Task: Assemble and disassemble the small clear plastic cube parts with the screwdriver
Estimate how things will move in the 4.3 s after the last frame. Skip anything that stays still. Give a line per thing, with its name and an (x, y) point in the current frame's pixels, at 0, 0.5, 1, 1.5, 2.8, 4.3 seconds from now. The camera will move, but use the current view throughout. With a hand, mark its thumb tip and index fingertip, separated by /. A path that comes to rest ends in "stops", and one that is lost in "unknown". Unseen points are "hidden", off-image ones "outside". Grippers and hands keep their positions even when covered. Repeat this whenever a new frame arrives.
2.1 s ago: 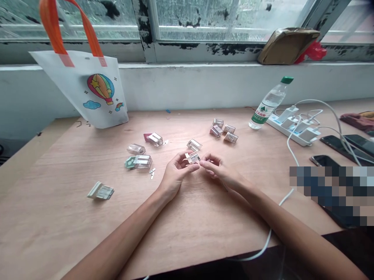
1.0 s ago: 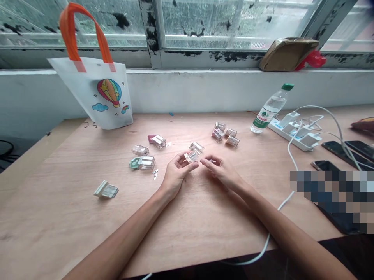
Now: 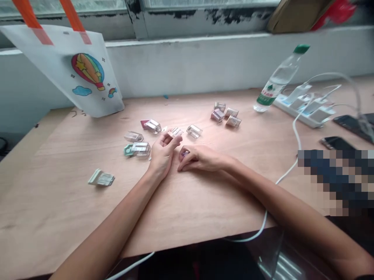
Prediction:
cream plastic insert: (175, 132) (176, 133) (177, 132) (173, 130) (171, 132) (191, 146)
left hand: (182, 136)/(177, 135) (183, 137)/(179, 135) (182, 135)/(179, 134) (177, 133)/(177, 133) (178, 133)/(175, 131) (201, 152)/(194, 140)
right hand: (181, 171)/(178, 173) (183, 171)/(185, 170) (185, 166)/(188, 168) (195, 150)/(188, 148) (184, 167)/(184, 165) (203, 135)/(204, 130)

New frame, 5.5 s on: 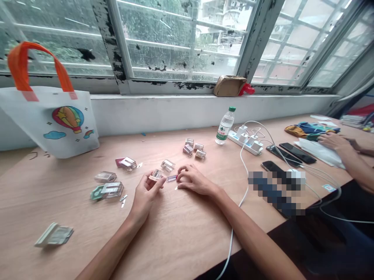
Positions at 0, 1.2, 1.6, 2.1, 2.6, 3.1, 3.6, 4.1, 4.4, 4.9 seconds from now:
cream plastic insert: (157, 175) (154, 170) (155, 168) (150, 169) (162, 168) (165, 170) (170, 176) (160, 170) (155, 167) (163, 170)
left hand: (166, 177)/(160, 172) (163, 172)/(159, 169) (163, 172)/(158, 168) (160, 172)/(157, 167) (170, 175)/(167, 166) (174, 177)/(173, 168) (176, 185)/(179, 172) (168, 176)/(166, 165) (163, 171)/(159, 165) (170, 175)/(168, 165)
right hand: (177, 188)/(177, 183) (175, 188)/(179, 186) (174, 185)/(178, 185) (169, 168)/(174, 169) (171, 168)/(174, 162) (170, 171)/(174, 164) (173, 179)/(174, 175) (176, 160)/(175, 158) (166, 166)/(164, 163) (177, 159)/(178, 156)

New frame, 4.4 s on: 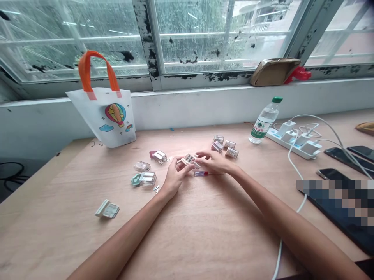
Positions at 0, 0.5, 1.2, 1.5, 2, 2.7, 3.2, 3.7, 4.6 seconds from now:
cream plastic insert: (187, 160) (196, 164) (196, 167) (195, 165) (223, 157) (225, 157) stops
clear plastic cube cover: (195, 158) (205, 156) (201, 165) (199, 165) (228, 155) (232, 158) stops
pink plastic insert: (153, 155) (153, 155) (153, 155) (153, 155) (153, 155) (155, 156) (172, 159) (201, 174) (200, 172)
left hand: (195, 165)/(189, 159) (201, 170)/(199, 160) (201, 174)/(200, 162) (201, 171)/(197, 158) (189, 164)/(182, 148) (154, 158)/(157, 157) (165, 161)/(168, 159) (193, 175)/(201, 176) (202, 177)/(203, 164)
right hand: (196, 160)/(194, 157) (209, 154)/(209, 152) (199, 166)/(196, 166) (201, 161)/(200, 173) (229, 149)/(229, 151) (207, 157)/(206, 154) (171, 163)/(169, 159) (203, 164)/(198, 167) (205, 178)/(203, 174)

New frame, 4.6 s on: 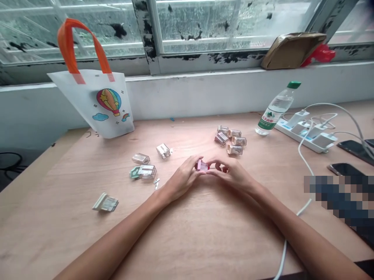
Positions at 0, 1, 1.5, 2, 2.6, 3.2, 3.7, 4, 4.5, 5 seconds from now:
small screwdriver with red and clear handle: (206, 168) (206, 168) (206, 168) (216, 160) (220, 168) (217, 171) (220, 174) stops
pink plastic insert: (202, 166) (201, 164) (192, 159) (194, 157) (200, 167) (200, 165) (207, 170) (206, 170) (209, 169) (209, 169)
left hand: (204, 171)/(205, 157) (201, 169)/(201, 156) (187, 153)/(195, 161) (189, 153)/(200, 161) (202, 165)/(202, 161) (203, 168)/(203, 157) (206, 173)/(212, 168) (208, 174)/(212, 168) stops
right hand: (208, 172)/(205, 167) (204, 172)/(205, 166) (204, 170)/(201, 164) (215, 161)/(216, 161) (206, 169)/(200, 165) (206, 179)/(201, 155) (207, 178)/(204, 164) (208, 178)/(201, 160) (210, 178)/(202, 158) (209, 177)/(201, 162)

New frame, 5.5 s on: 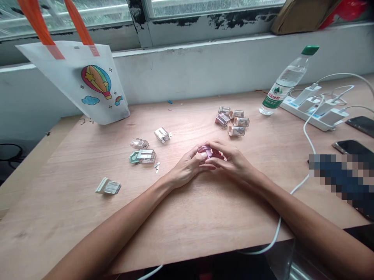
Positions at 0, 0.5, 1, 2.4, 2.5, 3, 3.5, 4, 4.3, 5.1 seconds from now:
pink plastic insert: (206, 152) (207, 154) (207, 144) (206, 146) (205, 147) (204, 148) (205, 148) (204, 150) (204, 150) (203, 147)
left hand: (210, 155)/(216, 147) (211, 156)/(219, 148) (202, 143)/(211, 140) (204, 150)/(205, 136) (204, 150)/(205, 136) (202, 149)/(199, 136) (205, 148)/(208, 144) (203, 149)/(206, 152) (205, 150)/(206, 154) (203, 153)/(204, 139)
right hand: (208, 160)/(199, 148) (208, 161)/(197, 151) (208, 149)/(204, 139) (212, 143)/(202, 146) (211, 143)/(203, 148) (209, 146)/(199, 143) (207, 145)/(196, 144) (206, 148)/(196, 147) (208, 150)/(199, 142) (208, 153)/(200, 143)

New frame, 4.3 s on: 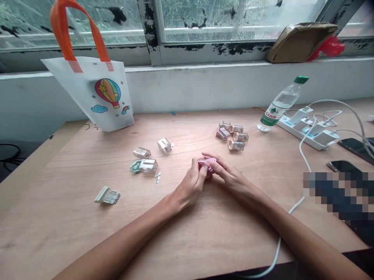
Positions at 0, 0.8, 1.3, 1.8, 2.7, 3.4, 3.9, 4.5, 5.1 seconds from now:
pink plastic insert: (207, 163) (206, 160) (205, 162) (204, 161) (202, 165) (207, 166) (210, 168) (214, 182) (216, 184)
left hand: (208, 163)/(208, 167) (206, 166)/(207, 153) (203, 161)/(204, 157) (206, 165)/(203, 157) (207, 167)/(202, 163) (207, 173)/(211, 161) (206, 177)/(216, 162) (208, 186)/(221, 177) (214, 188)/(219, 188)
right hand: (211, 163)/(202, 154) (211, 166)/(204, 156) (206, 172)/(201, 153) (207, 170)/(203, 159) (209, 173)/(204, 163) (212, 172)/(207, 170) (215, 175)/(208, 174) (219, 183)/(214, 186) (218, 182)/(217, 186)

